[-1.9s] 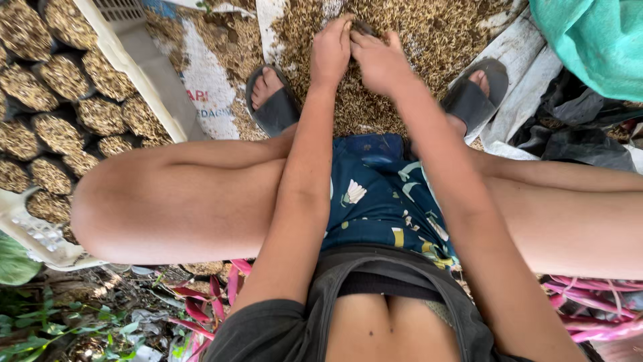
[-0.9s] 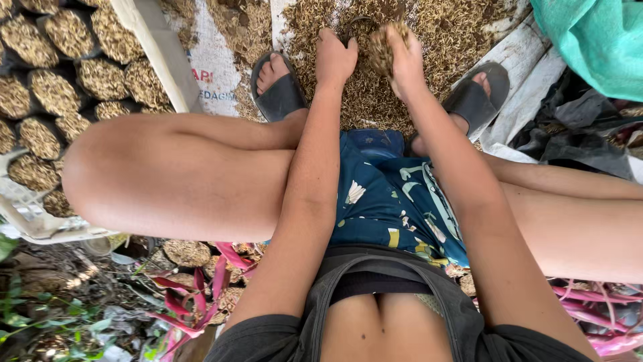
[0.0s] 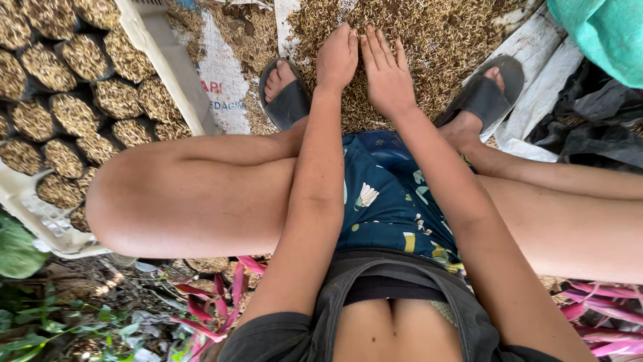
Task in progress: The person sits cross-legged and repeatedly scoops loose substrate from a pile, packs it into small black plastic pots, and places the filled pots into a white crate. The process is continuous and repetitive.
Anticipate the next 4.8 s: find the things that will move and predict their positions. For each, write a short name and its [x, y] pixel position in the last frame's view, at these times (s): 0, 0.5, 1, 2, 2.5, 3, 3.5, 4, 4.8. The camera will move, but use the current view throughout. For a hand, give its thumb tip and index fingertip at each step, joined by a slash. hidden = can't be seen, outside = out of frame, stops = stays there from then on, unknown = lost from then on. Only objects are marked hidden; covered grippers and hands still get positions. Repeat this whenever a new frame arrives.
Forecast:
small black plastic pot: [362, 40] [367, 36] [374, 54] [373, 34] [268, 58] [142, 87] hidden hidden hidden
left hand: [354, 31]/[350, 40] [353, 34]/[351, 51] [360, 42]/[353, 67] [370, 36]/[358, 12] unknown
right hand: [374, 71]/[368, 39] [389, 51]/[381, 40] [385, 89]/[391, 76] [390, 33]/[392, 26] outside outside outside outside outside

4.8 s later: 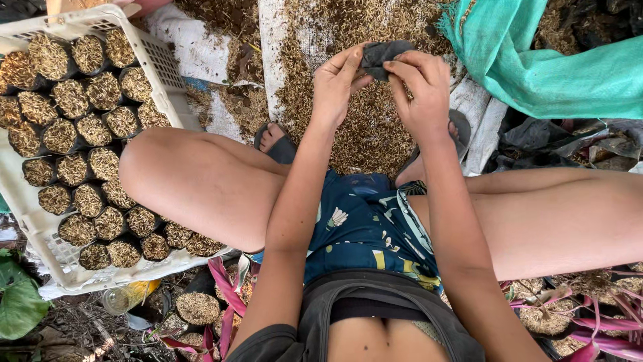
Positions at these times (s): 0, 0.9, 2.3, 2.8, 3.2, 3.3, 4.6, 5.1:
small black plastic pot: [383, 58] [370, 74] [359, 60] [352, 82] [331, 99] [329, 103] [339, 113] [340, 107]
left hand: [355, 55]/[365, 47] [357, 64]/[366, 63] [332, 64]/[339, 65] [341, 84]/[322, 65] [323, 100]/[321, 100] [322, 102]/[324, 102] [330, 121]/[334, 104] [334, 118]/[332, 98]
right hand: [391, 76]/[390, 68] [377, 86]/[381, 74] [368, 87]/[382, 85] [358, 81]/[359, 71] [361, 144]/[366, 157] [361, 142]/[363, 161] [348, 111]/[346, 107] [395, 93]/[401, 85]

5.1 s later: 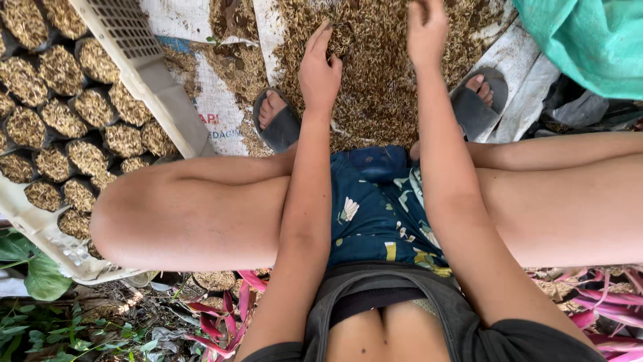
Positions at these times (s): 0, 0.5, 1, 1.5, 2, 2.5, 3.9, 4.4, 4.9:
small black plastic pot: [340, 41] [325, 21] outside [297, 23] [370, 56] [370, 46] [362, 60] stops
left hand: [332, 57]/[329, 29] [319, 38]/[311, 8] [298, 16]/outside [305, 12]/[297, 14] [361, 68]/[360, 40] [352, 57]/[353, 29] [353, 57]/[350, 45] [358, 62]/[348, 68] [350, 60]/[346, 65]
right hand: [415, 11]/outside outside [339, 5]/outside [360, 46]/[389, 20] [393, 48]/[395, 45] [386, 23]/[383, 13] [386, 117]/[371, 94] [373, 68]/[371, 43] [370, 84]/[358, 62]

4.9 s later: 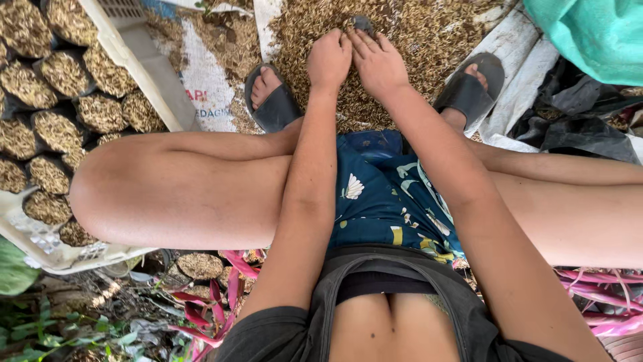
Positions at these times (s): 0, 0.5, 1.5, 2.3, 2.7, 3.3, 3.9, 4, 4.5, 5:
small black plastic pot: [358, 32] [357, 39] [371, 46] [355, 26] [355, 35] [356, 51] [374, 47] [375, 46] [372, 47] [387, 42]
left hand: [343, 36]/[339, 43] [349, 22]/[350, 16] [357, 44]/[351, 21] [336, 10]/[332, 11] [267, 6]/[266, 1] [338, 41]/[342, 35] [356, 38]/[359, 26] [359, 37]/[361, 25] [358, 34]/[362, 25] [374, 28]/[371, 18]
right hand: [364, 63]/[351, 39] [377, 104]/[400, 81] [394, 60]/[398, 33] unknown

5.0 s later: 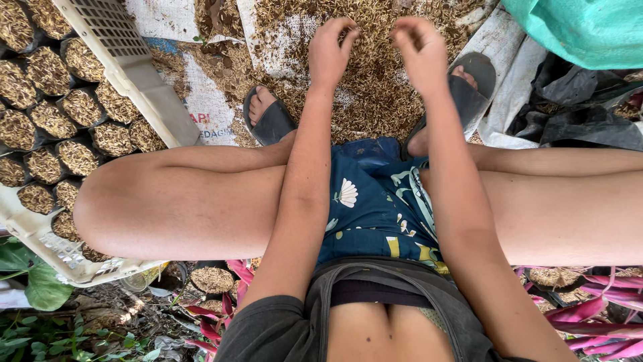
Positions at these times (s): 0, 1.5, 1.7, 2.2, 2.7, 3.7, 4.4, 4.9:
small black plastic pot: [370, 42] [356, 47] [356, 49] [359, 33] [360, 40] [353, 37] [355, 43] [351, 36]
left hand: [355, 30]/[352, 22] [344, 50]/[342, 59] [346, 51]/[344, 60] [362, 31]/[361, 20] [345, 37]/[341, 34] [344, 28]/[345, 25] [347, 36]/[335, 18] [331, 36]/[326, 43]
right hand: [400, 35]/[398, 25] [367, 78]/[355, 48] [361, 77]/[354, 51] [378, 21]/[368, 8] [380, 64]/[378, 50] [358, 69]/[352, 37] [380, 58]/[373, 30] [368, 58]/[366, 38]

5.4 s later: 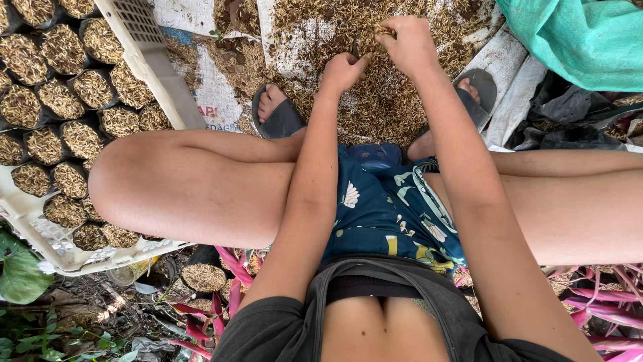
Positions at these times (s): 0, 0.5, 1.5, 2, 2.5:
small black plastic pot: [370, 48] [351, 52] outside [82, 29] [91, 75]
left hand: [369, 56]/[359, 70] [334, 46]/[331, 52] outside [77, 30]/[77, 27] [64, 76]/[57, 74]
right hand: [382, 39]/[383, 27] [376, 31]/[384, 4] [335, 36]/outside [326, 41]/[323, 29] [331, 36]/[328, 25]

